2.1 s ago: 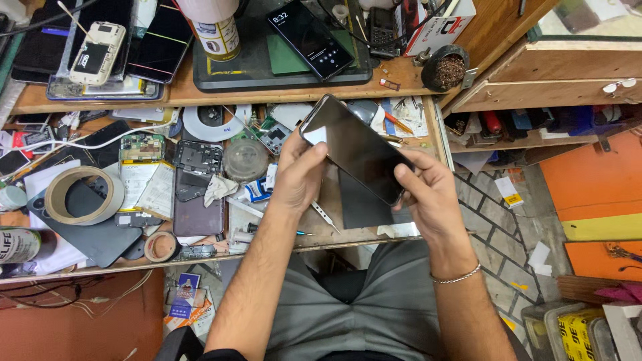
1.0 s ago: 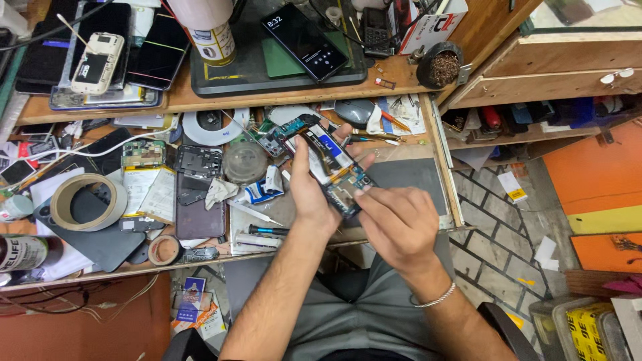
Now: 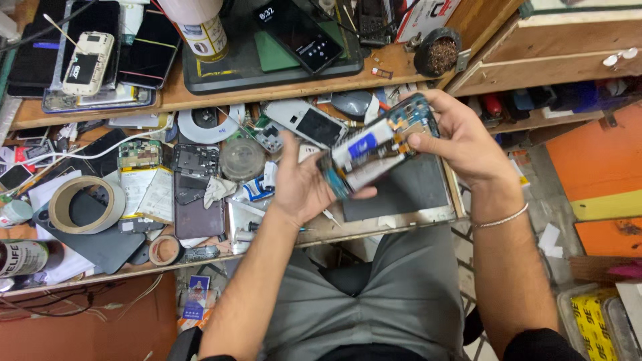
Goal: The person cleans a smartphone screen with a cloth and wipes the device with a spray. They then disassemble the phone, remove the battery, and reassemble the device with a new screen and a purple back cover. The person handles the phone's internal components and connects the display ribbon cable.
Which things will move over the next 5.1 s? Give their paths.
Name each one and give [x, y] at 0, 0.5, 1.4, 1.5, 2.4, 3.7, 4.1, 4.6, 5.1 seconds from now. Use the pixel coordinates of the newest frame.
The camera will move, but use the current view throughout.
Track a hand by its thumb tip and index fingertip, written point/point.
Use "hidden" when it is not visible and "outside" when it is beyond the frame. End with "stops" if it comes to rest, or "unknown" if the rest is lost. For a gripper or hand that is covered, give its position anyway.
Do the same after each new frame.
opened smartphone with exposed battery: [379, 146] [333, 148] [328, 145] [328, 145] [314, 143] [319, 146] [317, 147] [317, 147] [347, 165]
left hand: [285, 135]/[362, 142] [317, 132]/[351, 137] [313, 130]/[344, 133] [313, 130]/[345, 133] [315, 144]/[341, 134] [305, 136]/[347, 136] [303, 137]/[345, 136] [309, 144]/[347, 132] [345, 170]/[361, 145]
right hand: [409, 143]/[404, 103] [363, 172]/[369, 153] [344, 193]/[348, 176] [344, 193]/[348, 177] [347, 185]/[350, 176] [346, 196]/[348, 178] [346, 192]/[346, 178] [352, 199]/[354, 183] [366, 150]/[367, 121]

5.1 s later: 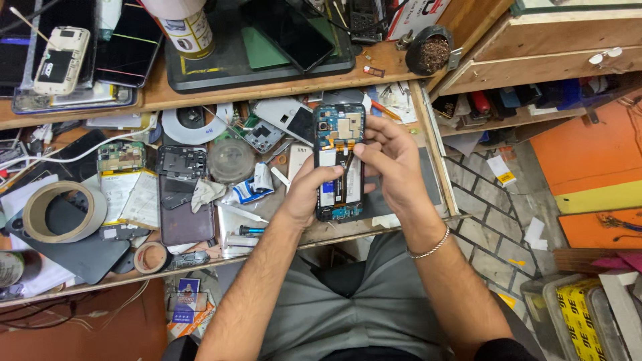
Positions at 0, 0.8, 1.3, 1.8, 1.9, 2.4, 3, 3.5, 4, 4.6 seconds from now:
opened smartphone with exposed battery: [339, 162] [345, 166] stops
left hand: [337, 168]/[353, 142] [353, 171]/[358, 157] [354, 175]/[360, 162] [355, 177]/[361, 166] [353, 177]/[360, 163] [355, 180]/[361, 171] [357, 179]/[363, 164] [354, 177]/[360, 167] [357, 178]/[360, 165] [327, 157]/[352, 157]

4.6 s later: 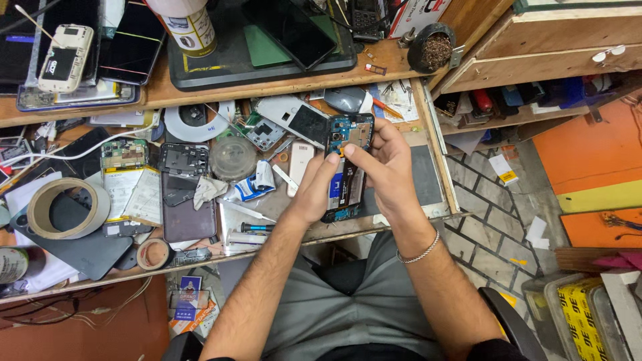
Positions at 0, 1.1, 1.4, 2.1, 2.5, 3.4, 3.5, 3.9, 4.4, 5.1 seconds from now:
opened smartphone with exposed battery: [346, 167] [349, 169] [345, 168] [347, 170] [349, 171] [335, 141] [339, 143] [342, 150] [335, 166] [319, 165]
left hand: [329, 155]/[354, 155] [337, 162]/[356, 158] [335, 162]/[353, 154] [338, 163]/[355, 160] [341, 164]/[358, 164] [321, 134]/[350, 132] [328, 132]/[346, 126] [339, 134]/[341, 125] [315, 142]/[329, 122] [286, 127]/[363, 121]
right hand: [348, 146]/[355, 120] [348, 154]/[368, 110] [350, 155]/[365, 108] [346, 156]/[365, 112] [347, 158]/[365, 115] [342, 188]/[356, 149] [347, 185]/[357, 150] [361, 182]/[359, 155] [345, 196]/[345, 167] [329, 192]/[340, 160]

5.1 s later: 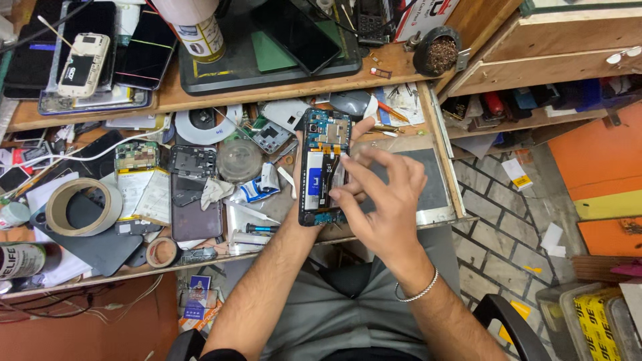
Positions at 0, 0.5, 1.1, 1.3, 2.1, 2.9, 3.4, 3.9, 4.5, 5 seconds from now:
opened smartphone with exposed battery: [325, 167] [334, 175] [338, 175] [344, 177] [384, 169] [387, 172] [389, 174] [413, 164] [409, 165] [403, 164]
purple phone back cover: [196, 195] [196, 195] [196, 195] [196, 195] [196, 196] [196, 207] [264, 196] [262, 191] [259, 193] [228, 191]
black motherboard cover plate: [194, 161] [194, 161] [194, 161] [194, 161] [196, 164] [198, 170] [275, 165] [271, 161] [265, 165] [233, 160]
crumpled white cloth: [216, 192] [216, 192] [216, 192] [216, 192] [216, 192] [219, 203] [279, 204] [277, 199] [272, 201] [243, 200]
small black speaker plate: [187, 191] [187, 191] [187, 191] [187, 191] [190, 192] [189, 200] [258, 189] [255, 184] [249, 191] [218, 194]
left hand: [293, 131]/[369, 124] [314, 132]/[377, 133] [293, 139]/[362, 126] [298, 139]/[366, 126] [186, 201]/[167, 192] [188, 214]/[182, 194] [251, 201]/[251, 180] [249, 195]/[249, 174] [250, 209]/[246, 180] [221, 209]/[217, 179]
right hand: [334, 194]/[344, 163] [328, 195]/[339, 158] [348, 184]/[359, 158] [352, 186]/[356, 161] [393, 172]/[386, 159] [393, 174]/[388, 161] [401, 174]/[392, 161] [422, 165]/[414, 150] [418, 165]/[410, 152] [411, 163]/[403, 152]

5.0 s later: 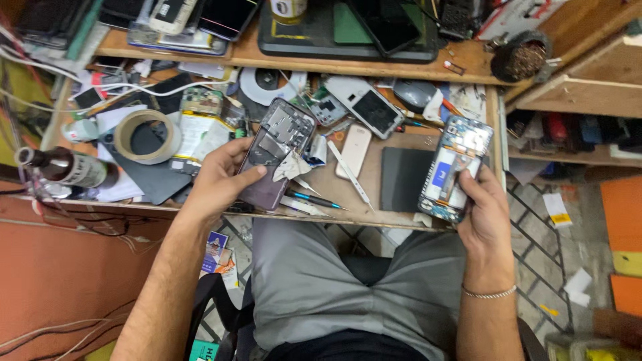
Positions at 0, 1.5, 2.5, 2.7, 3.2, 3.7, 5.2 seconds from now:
opened smartphone with exposed battery: [454, 169] [458, 173] [446, 164] [446, 163] [438, 165] [433, 171] [427, 159]
purple phone back cover: [275, 155] [329, 176] [316, 166] [315, 149] [307, 151] [365, 148] [398, 171]
black motherboard cover plate: [288, 125] [355, 175] [351, 204] [351, 204] [351, 204] [351, 204] hidden
crumpled white cloth: [291, 166] [321, 198] [315, 209] stops
small black speaker plate: [266, 155] hidden [296, 203] stops
left hand: [266, 171]/[267, 141] [306, 182]/[318, 162] [285, 186]/[309, 160] [287, 178]/[300, 148] [306, 177]/[302, 140] [354, 143]/[383, 134] [408, 177]/[405, 145]
right hand: [464, 170]/[458, 156] [468, 175]/[464, 162] [457, 167]/[453, 154] [455, 166]/[451, 154] [448, 169]/[446, 158] [441, 174]/[443, 157] [404, 164]/[416, 161]

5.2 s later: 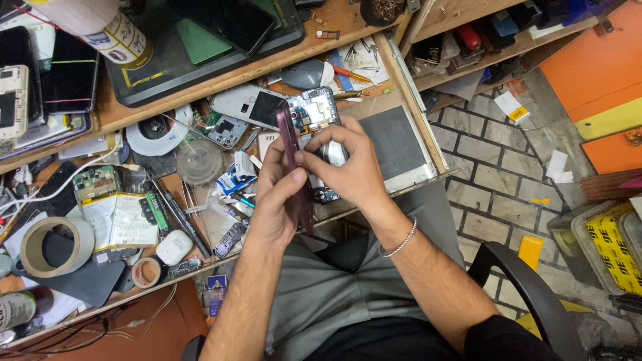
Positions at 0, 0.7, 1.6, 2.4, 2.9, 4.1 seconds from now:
opened smartphone with exposed battery: [321, 142] [318, 145] [319, 142] [320, 145] [330, 152] [327, 159]
purple phone back cover: [295, 168] [295, 172] [300, 169] [294, 174] [296, 178] [296, 182]
left hand: [302, 173]/[295, 138] [305, 183]/[290, 135] [315, 187]/[291, 132] [302, 192]/[293, 133] [296, 196]/[301, 134] [301, 209]/[301, 134]
right hand: [302, 157]/[312, 149] [306, 151]/[309, 148] [308, 147]/[313, 142] [305, 146]/[340, 127] [310, 147]/[348, 105] [312, 153]/[318, 130]

